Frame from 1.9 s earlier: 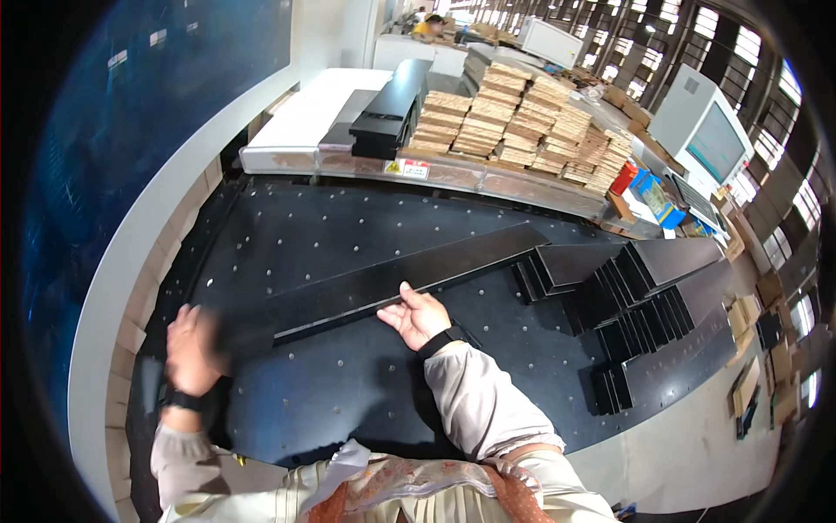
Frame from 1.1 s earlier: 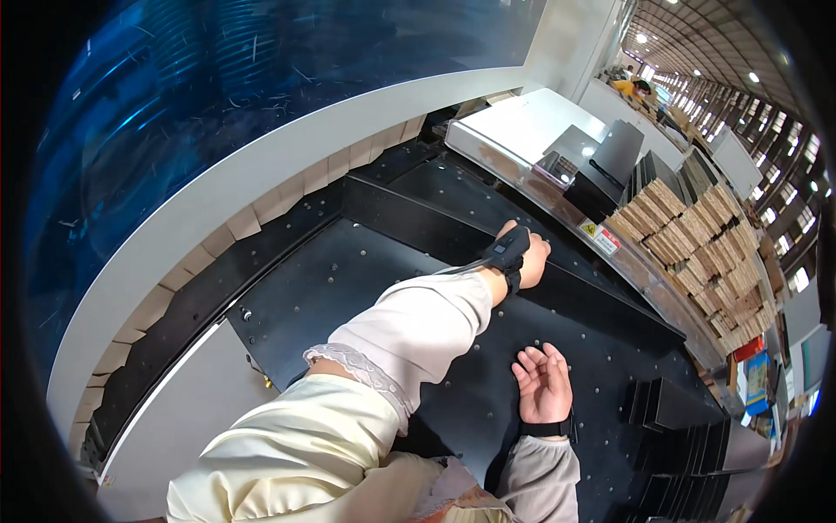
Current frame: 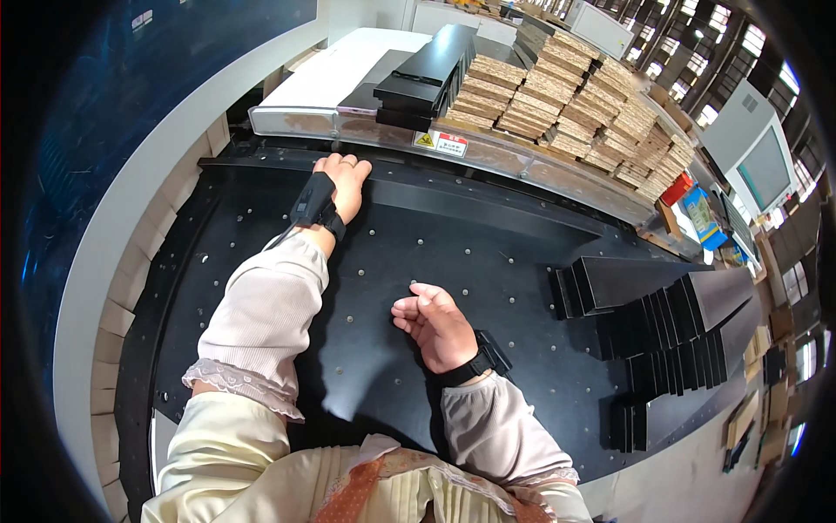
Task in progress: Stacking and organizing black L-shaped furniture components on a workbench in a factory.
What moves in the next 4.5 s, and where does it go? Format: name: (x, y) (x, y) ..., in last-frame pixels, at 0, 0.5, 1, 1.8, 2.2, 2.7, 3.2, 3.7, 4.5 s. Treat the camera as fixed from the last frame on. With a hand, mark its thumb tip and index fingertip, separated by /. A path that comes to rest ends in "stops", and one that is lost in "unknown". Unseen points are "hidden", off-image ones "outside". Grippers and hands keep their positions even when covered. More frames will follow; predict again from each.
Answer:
long black board: (408, 191) (375, 190) (393, 164) (427, 186) (436, 187) (433, 183) (421, 183) (388, 161) (407, 164)
left hand: (356, 176)/(363, 171) (424, 259)/(412, 211) (426, 217)/(413, 178) (416, 243)/(399, 197) unknown
right hand: (424, 298)/(412, 287) (428, 298)/(418, 288) (430, 302)/(416, 295) (487, 271)/(504, 245) (479, 258)/(504, 236) (479, 257)/(502, 231) (486, 259)/(515, 235) (488, 266)/(511, 243) (446, 355)/(456, 316)

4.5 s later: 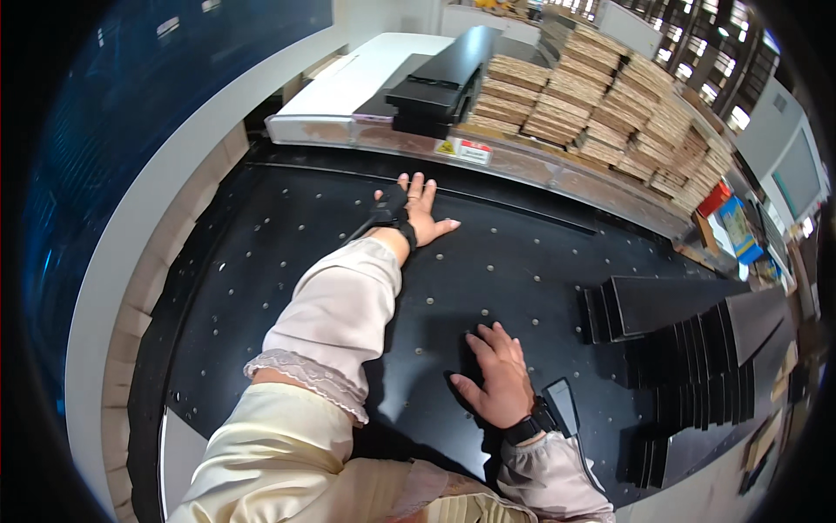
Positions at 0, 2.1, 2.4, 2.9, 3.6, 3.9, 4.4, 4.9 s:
long black board: (425, 174) (365, 177) stops
left hand: (454, 225)/(428, 183) (481, 388)/(500, 370) (475, 386)/(492, 365) (475, 388)/(493, 366) unknown
right hand: (460, 378)/(474, 337) (493, 383)/(489, 377) (487, 384)/(485, 378) (484, 384)/(485, 381) (483, 384)/(484, 381) (483, 383)/(485, 383) (488, 387)/(484, 382) (490, 388)/(486, 379)

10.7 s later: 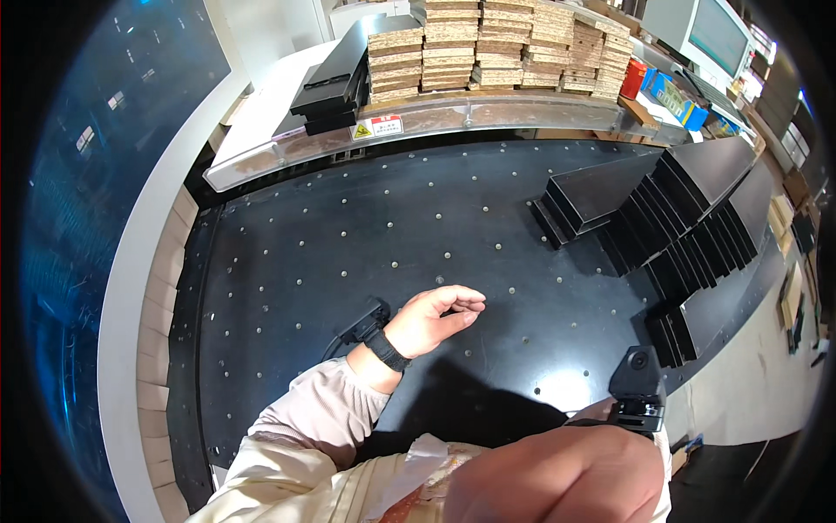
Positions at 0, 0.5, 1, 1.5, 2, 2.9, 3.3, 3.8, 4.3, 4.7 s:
long black board: (240, 195) (240, 195) (240, 195) (240, 195) (240, 195) (240, 195) (456, 147) (463, 184) (400, 237) (389, 287)
left hand: (469, 318)/(482, 302) (466, 318)/(477, 300) (456, 310)/(467, 296) (457, 309)/(466, 297) (454, 316)/(466, 299) (423, 245)/(427, 233) (405, 182)/(383, 154) (346, 263)/(322, 230) (284, 364)/(253, 314) (286, 444)/(242, 396)

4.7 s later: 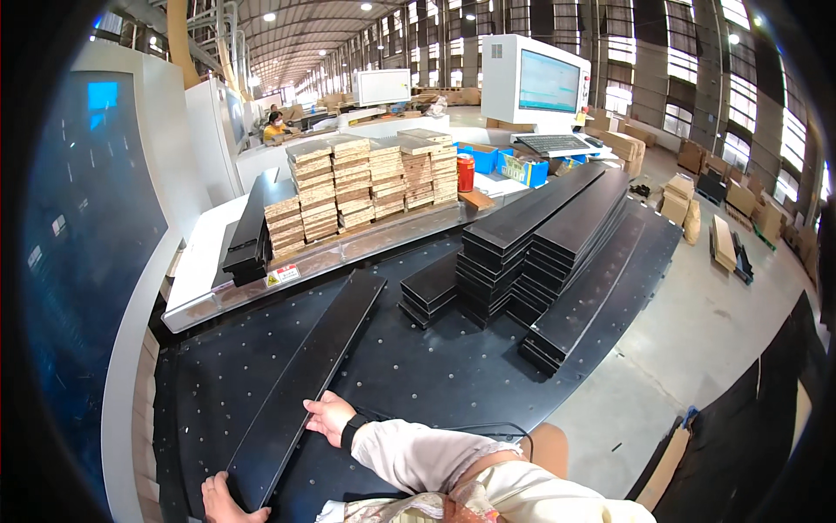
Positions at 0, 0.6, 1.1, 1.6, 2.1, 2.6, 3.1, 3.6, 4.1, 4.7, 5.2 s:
long black board: (307, 379) (519, 353) (588, 309) (598, 287) (592, 276) stops
left hand: (264, 512)/(223, 473) (316, 496)/(298, 440) (507, 407)/(498, 360) (452, 353)/(442, 321) (441, 305)/(412, 272) (444, 305)/(418, 276) (502, 347)/(501, 317) (532, 365)/(532, 325) (528, 370)/(535, 333) (526, 362)/(536, 324) (445, 305)/(421, 276)
right hand: (303, 398)/(302, 395) (576, 336)/(579, 332) (567, 351)/(580, 330) (546, 362)/(556, 337) (561, 355)/(569, 331) (562, 356)/(574, 337) (555, 358)/(569, 341) (561, 360)/(569, 351) (566, 367)/(574, 366) (570, 351)/(575, 352) (516, 374)/(519, 371)

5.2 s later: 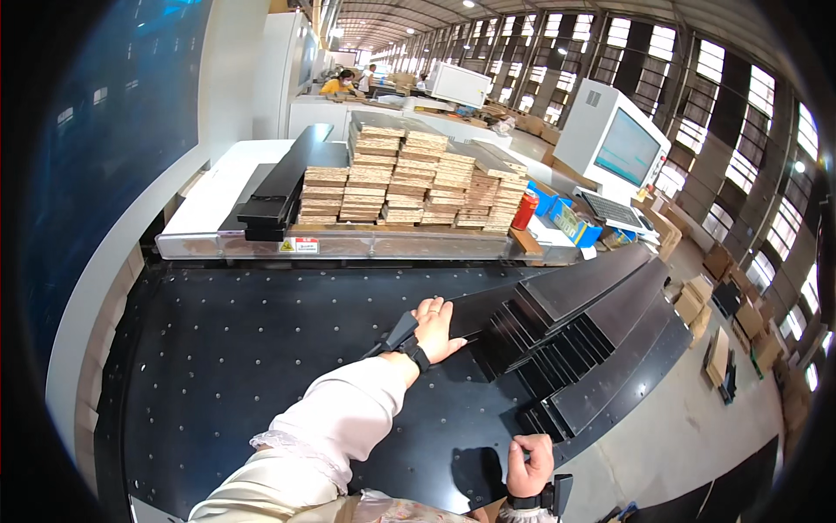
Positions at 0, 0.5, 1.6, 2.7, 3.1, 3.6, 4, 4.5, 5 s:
long black board: (474, 311) (425, 327) (300, 357) (284, 315) (278, 315) (279, 313) (270, 317) (289, 300) (286, 291)
left hand: (462, 343)/(448, 304) (363, 370)/(354, 334) (210, 406)/(215, 384) (228, 311)/(233, 306) (234, 307)/(237, 305) (253, 295)/(256, 291) (318, 333)/(306, 306) (290, 320)/(285, 295) (283, 309)/(276, 285)
right hand: (512, 444)/(517, 443) (436, 425)/(438, 412) (312, 352)/(303, 357) (302, 367)/(297, 364) (305, 371)/(299, 366) (312, 372)/(307, 365) (312, 376)/(305, 368) (305, 379)/(299, 373) (308, 382)/(300, 376)

